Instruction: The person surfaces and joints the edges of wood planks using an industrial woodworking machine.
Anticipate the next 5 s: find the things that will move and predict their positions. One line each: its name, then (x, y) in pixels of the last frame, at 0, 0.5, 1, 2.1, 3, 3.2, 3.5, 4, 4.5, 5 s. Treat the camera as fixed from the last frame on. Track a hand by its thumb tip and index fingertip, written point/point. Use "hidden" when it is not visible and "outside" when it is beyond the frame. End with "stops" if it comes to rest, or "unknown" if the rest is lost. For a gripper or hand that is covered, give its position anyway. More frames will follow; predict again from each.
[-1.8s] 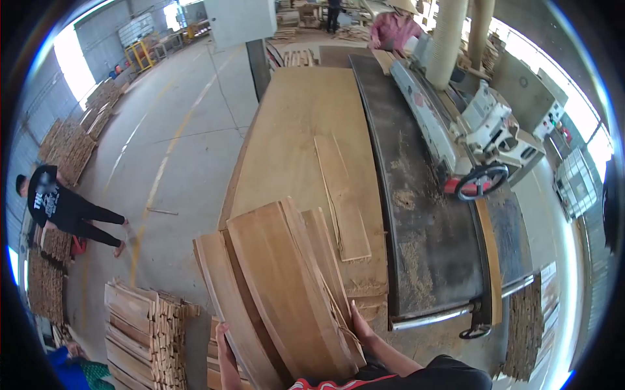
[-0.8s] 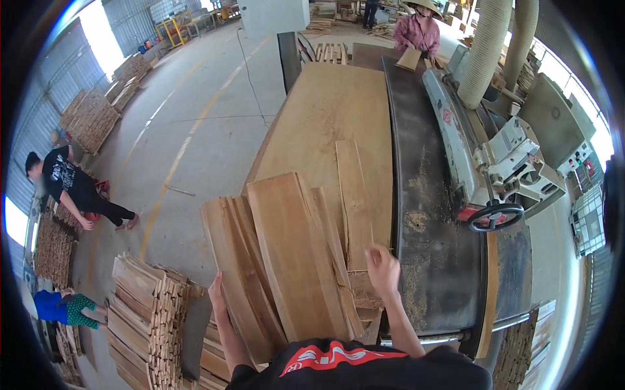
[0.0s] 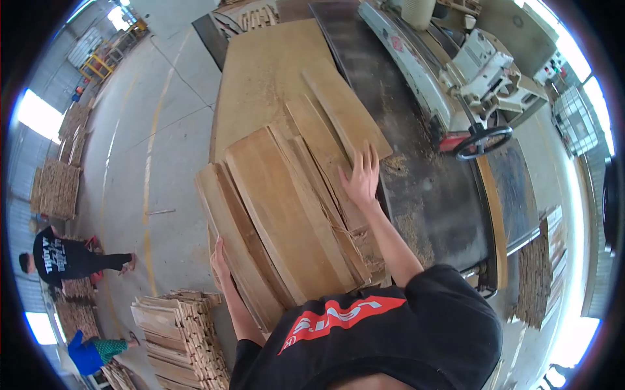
stack of wood planks: (278, 226) (286, 219) (284, 221) (255, 223) stops
medium light wood plank: (347, 112) (358, 135) (409, 218) (513, 267) (510, 230) (504, 223) (491, 201) (477, 178) (485, 184) (485, 184)
narrow wood plank: (320, 151) (320, 151) (320, 151) (320, 151) (320, 151) (320, 151) (320, 151) (326, 156) (374, 199) (434, 231)
left hand: (219, 241)/(227, 238) (219, 239)/(224, 235) (221, 238)/(224, 235) (474, 294)/(464, 275) (486, 271)/(473, 240) (473, 252)/(462, 222) (400, 201)/(378, 187) (370, 190)/(346, 185) (384, 230)/(408, 211) (462, 264)/(449, 254)
right hand: (343, 167)/(356, 146) (356, 165)/(376, 137) (400, 251)/(424, 219) (469, 286)/(486, 265) (474, 269)/(483, 251) (473, 253)/(481, 237) (467, 231)/(476, 215) (464, 195)/(465, 191) (454, 266)/(457, 235) (465, 296)/(468, 280)

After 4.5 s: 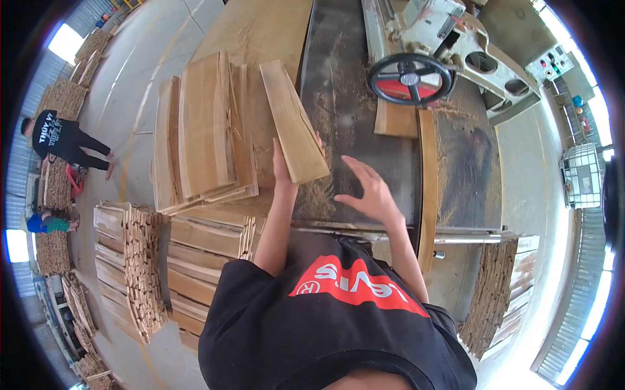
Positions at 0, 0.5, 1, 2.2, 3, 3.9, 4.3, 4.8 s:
narrow wood plank: (293, 122) (348, 168) (388, 183) (406, 152) (404, 121) hidden hidden hidden
wide bark-edged wood plank: (206, 127) (206, 127) (206, 127) (206, 127) (205, 120) (225, 159) (257, 162) (340, 203)
left hand: (276, 138)/(307, 127) (363, 206)/(357, 195) (397, 252)/(383, 225) (405, 201)/(393, 172) (232, 151)/(185, 136) (214, 228)/(221, 222) (274, 246)/(256, 233) (336, 287)/(308, 250)
right hand: (341, 195)/(349, 158) (368, 253)/(378, 238) (381, 264)/(376, 267) (402, 198)/(398, 203) (402, 145)/(395, 149) (386, 163)/(382, 165) (309, 182)/(299, 183) (358, 235)/(353, 226)

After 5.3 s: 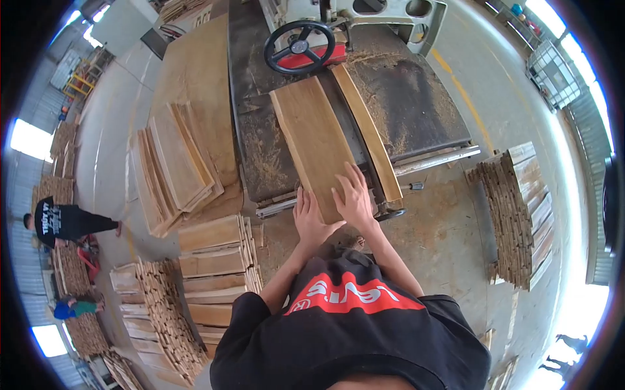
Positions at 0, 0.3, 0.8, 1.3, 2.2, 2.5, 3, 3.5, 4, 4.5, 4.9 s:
wide bark-edged wood plank: (317, 148) (324, 134) (321, 118) (303, 88) (299, 75) (299, 75) hidden hidden hidden hidden hidden
narrow wood plank: hidden (212, 75) (212, 75) (212, 75) (221, 118) (250, 128) (333, 138) (339, 119) (316, 102) (306, 85) (304, 85)
left hand: (340, 221)/(311, 191) (346, 208)/(318, 177) (337, 184)/(312, 153) (258, 116)/(246, 110) (221, 134)/(243, 123) (263, 153)/(288, 149) (348, 200)/(334, 183) (354, 180)/(342, 156) (337, 141)/(328, 128) (195, 150)/(175, 153) (194, 162)/(163, 172)
right hand: (337, 191)/(341, 174) (342, 180)/(343, 163) (336, 151)/(337, 139) (323, 111)/(322, 109) (261, 161)/(250, 126) (317, 199)/(310, 173) (352, 221)/(348, 224) (360, 187)/(350, 193) (346, 152)/(342, 159) (336, 117)/(331, 124) (325, 97)/(320, 105)

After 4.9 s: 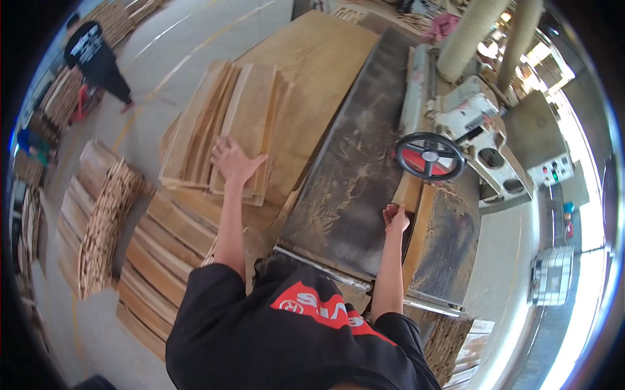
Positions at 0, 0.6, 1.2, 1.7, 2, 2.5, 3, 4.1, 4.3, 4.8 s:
narrow wood plank: (407, 192) (416, 180) hidden hidden hidden hidden hidden hidden hidden hidden
broad tan wood plank: (244, 129) (275, 173) (327, 232) (378, 257) (396, 244) (409, 216) (407, 192) (418, 181) hidden hidden
medium bark-edged wood plank: hidden hidden hidden hidden hidden (425, 64) (425, 64) (352, 219) (363, 241) (392, 270)
left hand: (263, 158)/(226, 135) (260, 199)/(276, 200) (310, 270)/(295, 241) (340, 319)/(356, 270) (356, 303)/(371, 260) (388, 264)/(384, 217) (370, 149)/(357, 130) (303, 222)/(341, 223) (307, 232)/(346, 232) (337, 268)/(339, 266)
right hand: (402, 203)/(394, 205) (335, 235)/(323, 233) (333, 278)/(347, 256) (364, 302)/(363, 291) (369, 302)/(360, 297) (386, 262)/(374, 268) (398, 232)/(389, 239) (344, 265)/(349, 255) (355, 283)/(363, 272) (343, 316)/(346, 309)

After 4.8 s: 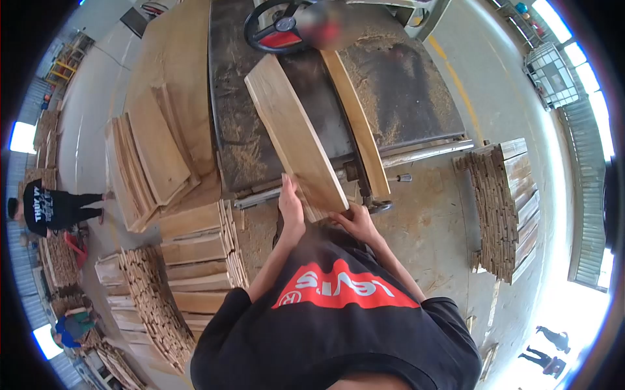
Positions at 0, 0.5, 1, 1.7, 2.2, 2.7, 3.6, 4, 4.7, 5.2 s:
medium bark-edged wood plank: (296, 138) (317, 113) (298, 89) (296, 72) (268, 65) hidden hidden hidden hidden hidden
wide wood plank with a knot: (157, 148) (157, 148) (157, 148) (156, 147) (181, 153) (258, 151) (323, 122) (303, 97) (279, 67) (269, 53)
narrow wood plank: hidden hidden hidden hidden hidden hidden hidden outside outside (192, 30)
left hand: (283, 178)/(293, 175) (342, 180)/(315, 154) (284, 126)/(272, 113) (173, 147)/(140, 160) (165, 170)/(171, 157) (258, 196)/(257, 190) (333, 205)/(307, 157) (322, 164)/(292, 119) (255, 91)/(237, 75) (249, 62)/(223, 51)
right hand: (331, 218)/(335, 210) (347, 189)/(338, 195) (329, 138)/(325, 149) (318, 87)/(313, 95) (232, 164)/(231, 167) (311, 195)/(308, 165) (348, 193)/(340, 195) (335, 150)/(334, 164) (322, 100)/(320, 110) (321, 121)/(315, 126)

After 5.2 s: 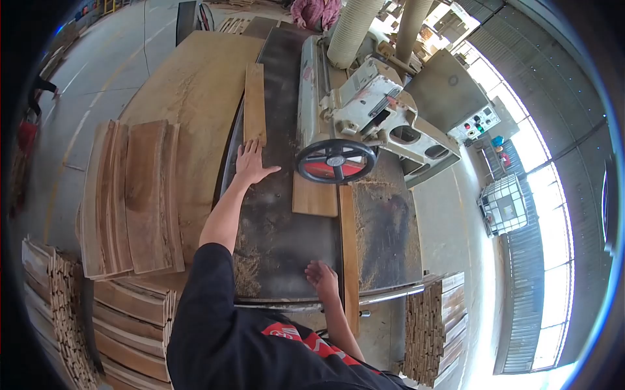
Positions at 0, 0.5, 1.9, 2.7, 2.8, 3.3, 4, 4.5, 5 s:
narrow wood plank: (255, 105) (266, 209) (340, 310) (329, 236) (325, 228) (315, 199) (315, 199) hidden hidden
long thin wooden guide strip: (350, 255) (350, 254) (325, 258) (334, 252) (333, 248) (332, 253) (337, 284) (354, 274) (359, 280)
narrow rough-edged wood plank: hidden hidden (195, 169) (195, 169) (195, 169) (195, 169) (243, 227) (299, 267) (334, 261)
left hand: (277, 168)/(258, 138) (270, 248)/(252, 232) (309, 345)/(299, 310) (316, 276)/(313, 228) (316, 269)/(312, 221) (231, 179)/(211, 161) (229, 243)/(250, 230) (307, 298)/(293, 284) (337, 286)/(329, 278)
right hand: (321, 259)/(313, 260) (340, 280)/(354, 275) (328, 297)/(332, 287) (325, 303)/(332, 288) (322, 303)/(330, 286) (325, 306)/(327, 282) (338, 346)/(344, 327) (361, 325)/(368, 309) (317, 311)/(325, 294)

